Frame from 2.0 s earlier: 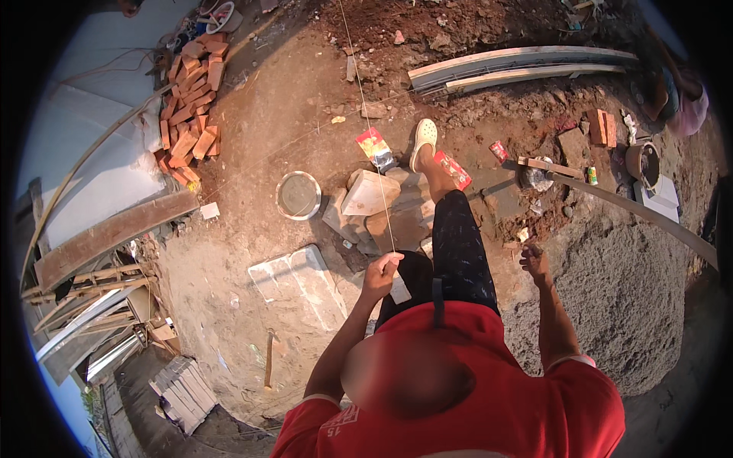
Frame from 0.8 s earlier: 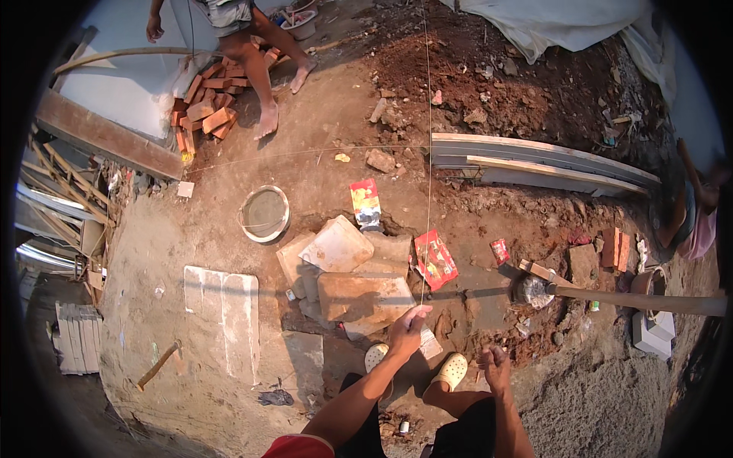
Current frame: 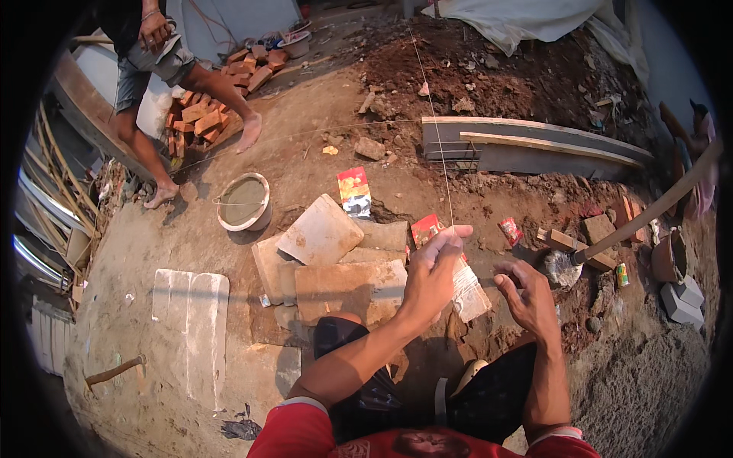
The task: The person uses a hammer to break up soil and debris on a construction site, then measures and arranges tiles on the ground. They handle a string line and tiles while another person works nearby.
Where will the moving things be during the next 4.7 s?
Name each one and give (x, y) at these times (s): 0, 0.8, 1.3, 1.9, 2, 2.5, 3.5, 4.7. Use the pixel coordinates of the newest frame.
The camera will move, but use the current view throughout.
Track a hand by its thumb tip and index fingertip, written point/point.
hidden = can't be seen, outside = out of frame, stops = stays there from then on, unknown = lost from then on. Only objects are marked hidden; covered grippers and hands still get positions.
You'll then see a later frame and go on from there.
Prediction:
flat spool wound with white string: (468, 291) (472, 288) (464, 270) (472, 285) (472, 283) (472, 291) hidden outside
left hand: (453, 237)/(464, 230) (458, 246)/(468, 243) (446, 220)/(460, 214) (459, 239)/(470, 233) (459, 238)/(471, 232) (449, 219)/(463, 217) (93, 72)/(99, 82) outside
right hand: (498, 278)/(500, 270) (512, 299)/(511, 288) (501, 299)/(503, 289) (501, 299)/(504, 290) (500, 299)/(504, 290) (493, 287)/(493, 285) outside outside

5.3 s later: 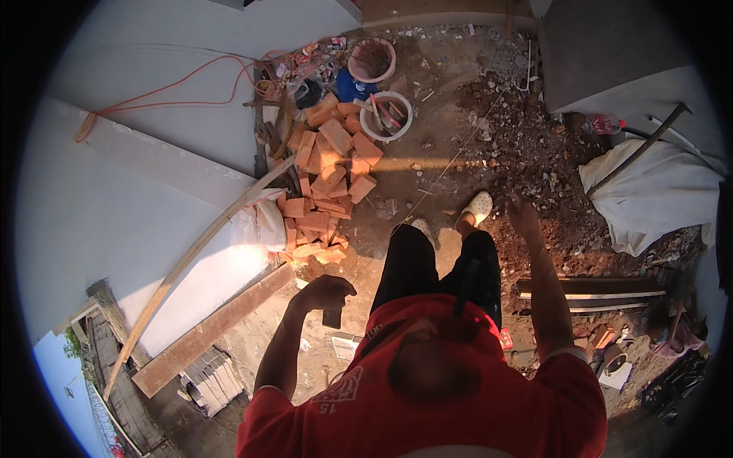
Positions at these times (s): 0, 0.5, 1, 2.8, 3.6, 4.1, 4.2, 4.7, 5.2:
flat spool wound with white string: (333, 313) (320, 271) (312, 263) (348, 187) (373, 183) (371, 186) (374, 186) (373, 189) (374, 183)
wooden-handled hammer: (377, 116) (377, 116) (382, 104) (577, 206) (543, 187) (540, 179) (534, 183) (532, 161) (575, 193)
left hand: (346, 298)/(354, 295) (332, 256)/(341, 255) (330, 249)/(338, 251) (346, 160)/(358, 160) (372, 156)/(381, 156) (367, 164)/(374, 163) (371, 164)/(378, 162) (370, 170)/(375, 165) (370, 163)/(376, 160)
right hand: (508, 203)/(511, 192) (425, 137)/(428, 128) (361, 112)/(368, 100) (569, 219)/(571, 226) (542, 205)/(548, 209) (537, 194)/(541, 201) (531, 199)/(536, 205) (532, 177)/(536, 183) (563, 202)/(566, 210)

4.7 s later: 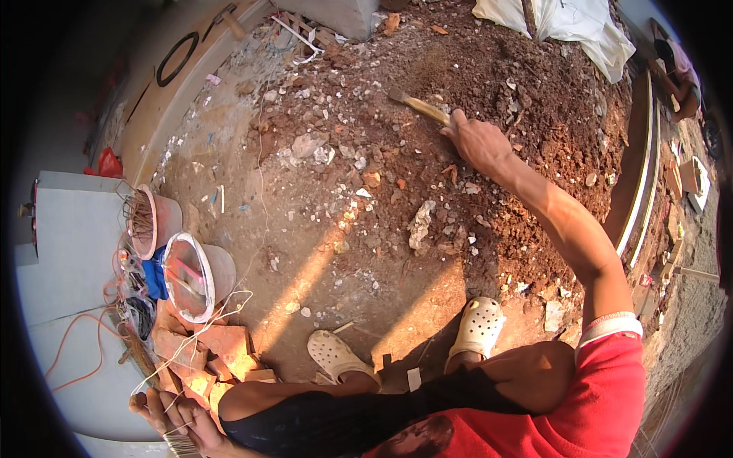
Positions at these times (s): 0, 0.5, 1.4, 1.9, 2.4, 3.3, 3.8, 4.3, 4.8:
flat spool wound with white string: (180, 442) (177, 428) (175, 421) (177, 426) (186, 430) (179, 446) (177, 456) stops
wooden-handled hammer: (425, 109) (522, 64) (476, 24) (509, 75) (515, 105) (443, 40) (409, 21) (423, 47) (442, 75)
large flat stone slab: hidden hidden hidden hidden (462, 109) (409, 109) stops
left hand: (145, 411)/(134, 401) (141, 396)/(135, 387) (140, 392)/(138, 387) (141, 392)/(135, 386) (150, 393)/(140, 384) (146, 415)/(132, 404) (146, 427)/(127, 411) (146, 433)/(127, 418) (150, 440)/(133, 427)
right hand: (451, 123)/(468, 124) (532, 89)/(549, 96) (482, 36)/(504, 47) (533, 100)/(553, 106) (530, 141)/(542, 150) (452, 56)/(469, 58) (425, 36)/(442, 32) (448, 64)/(469, 60) (462, 88)/(482, 87)

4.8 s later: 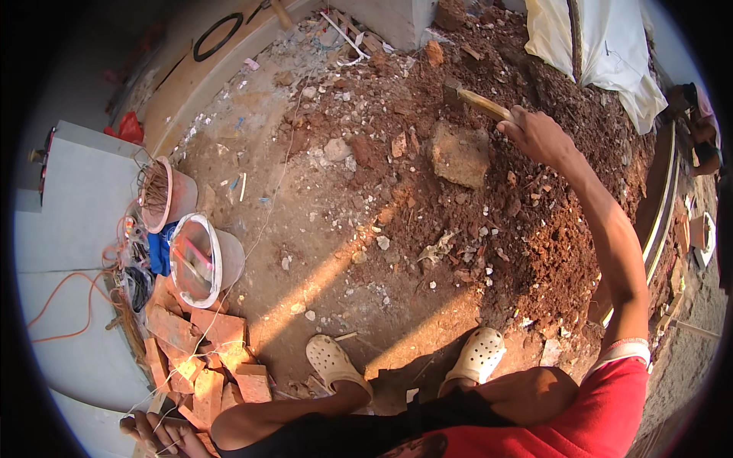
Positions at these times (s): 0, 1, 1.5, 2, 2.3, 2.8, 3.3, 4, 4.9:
flat spool wound with white string: (165, 451) hidden hidden hidden hidden hidden hidden hidden (165, 371)
wooden-handled hammer: (481, 104) (457, 101) (467, 91) (501, 83) (479, 121) (530, 102) (507, 190) (523, 190) (512, 204)
large flat stone slab: (460, 153) (460, 153) (467, 151) (444, 248) stops
left hand: (135, 427)/(118, 412) (131, 426)/(117, 411) (132, 431)/(120, 417) (136, 434)/(124, 421) (134, 437)/(124, 427) (137, 426)/(130, 416) (137, 422)/(135, 421) (136, 392)/(130, 382) (138, 331)/(133, 316)
right hand: (499, 120)/(517, 122) (479, 116)/(493, 111) (485, 105)/(501, 104) (520, 107)/(538, 109) (496, 139)/(513, 142) (539, 121)/(554, 126) (531, 219)/(544, 218) (539, 217)/(554, 220) (535, 230)/(554, 235)

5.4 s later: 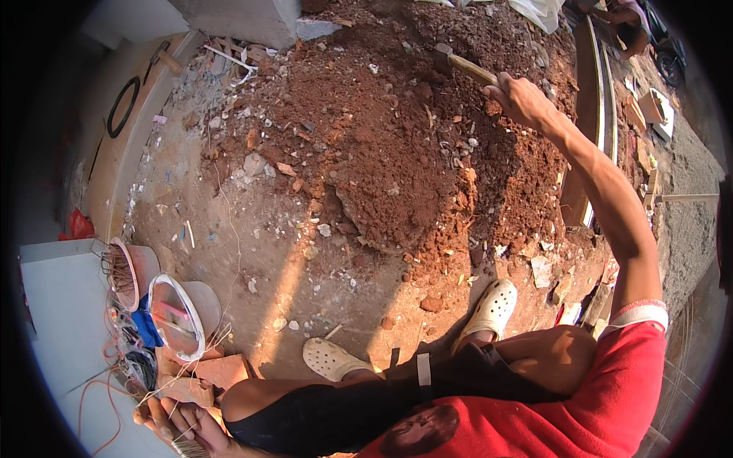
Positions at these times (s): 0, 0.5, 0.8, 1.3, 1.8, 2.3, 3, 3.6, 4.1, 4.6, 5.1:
flat spool wound with white string: (189, 447) (190, 447) (189, 445) outside (191, 451) (187, 449) hidden hidden hidden (152, 382) (163, 415)
wooden-handled hammer: (470, 69) (487, 69) (468, 117) (454, 62) (473, 153) (501, 93) (592, 142) (479, 169) (569, 170) (516, 193) (527, 143)
small grey concrete chunk: (423, 89) (423, 89) (426, 109) (399, 151) stops
left hand: (146, 412)/(140, 405) (151, 415)/(132, 394) (157, 423)/(130, 400) (159, 434)/(142, 417) (157, 431)/(143, 414) (152, 422)/(142, 406) (137, 383)/(134, 367) (139, 373)/(139, 362) (133, 376)/(137, 369) (131, 366)/(126, 348) (135, 381)/(116, 356)
right hand: (486, 87)/(505, 94) (504, 89)/(521, 92) (489, 137)/(508, 138) (479, 76)/(491, 74) (507, 163)/(524, 155) (516, 107)/(531, 115) (586, 162)/(589, 170) (495, 201)/(506, 204) (567, 191)/(571, 197) (515, 219)/(526, 224) (542, 171)/(555, 175)

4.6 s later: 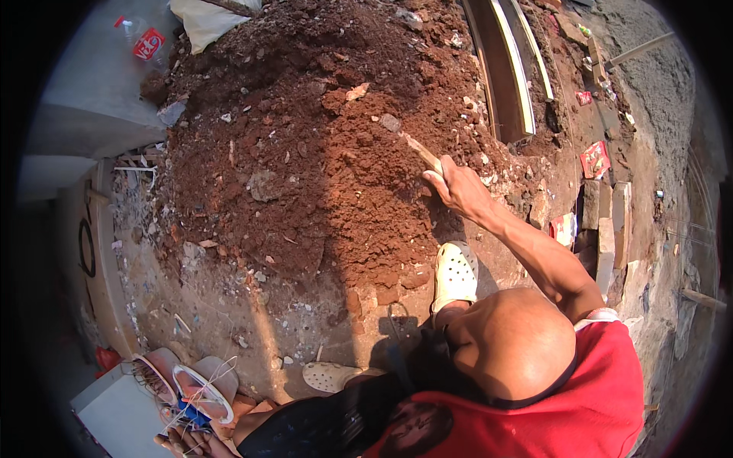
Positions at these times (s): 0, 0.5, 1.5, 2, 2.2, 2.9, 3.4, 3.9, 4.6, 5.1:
flat spool wound with white string: (192, 449) outside outside outside outside outside outside outside hidden hidden
wooden-handled hammer: (417, 149) (387, 97) (328, 48) (334, 147) (295, 68) (254, 72) (232, 84) (221, 113) (187, 104) (217, 138)
left hand: (173, 443)/(165, 432) (182, 452)/(164, 441) outside outside outside outside outside outside outside outside
right hand: (429, 175)/(446, 173) (417, 116)/(441, 109) (352, 59)/(380, 49) (365, 144)/(389, 122) (321, 75)/(345, 57) (275, 77)/(295, 61) (255, 84)/(275, 64) (243, 108)/(261, 86) (202, 109)/(214, 98) (243, 134)/(257, 110)

